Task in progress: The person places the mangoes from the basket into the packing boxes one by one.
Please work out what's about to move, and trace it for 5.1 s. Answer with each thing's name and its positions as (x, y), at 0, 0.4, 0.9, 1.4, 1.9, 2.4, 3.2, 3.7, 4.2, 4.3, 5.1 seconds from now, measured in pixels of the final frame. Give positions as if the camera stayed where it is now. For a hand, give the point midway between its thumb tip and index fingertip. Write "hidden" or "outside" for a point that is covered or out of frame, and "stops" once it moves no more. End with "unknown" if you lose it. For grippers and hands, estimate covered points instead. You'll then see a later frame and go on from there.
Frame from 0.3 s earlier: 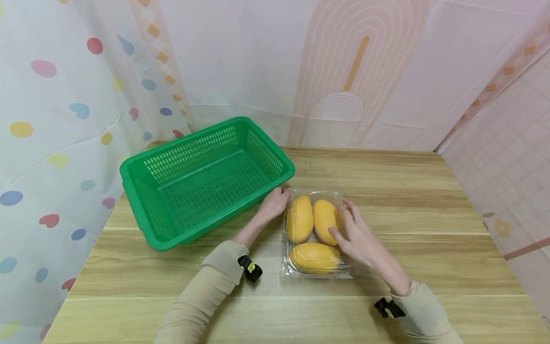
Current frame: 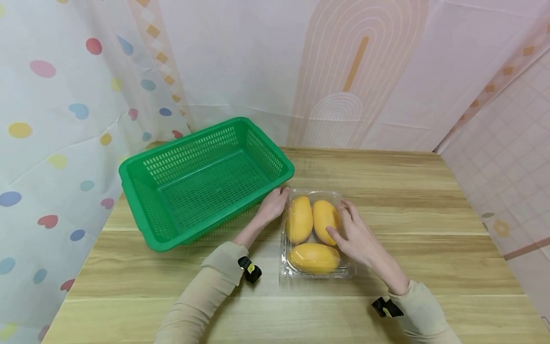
left hand: (276, 192) (275, 192) (276, 194) (277, 192) (277, 190) (275, 204) (272, 269) (276, 281) stops

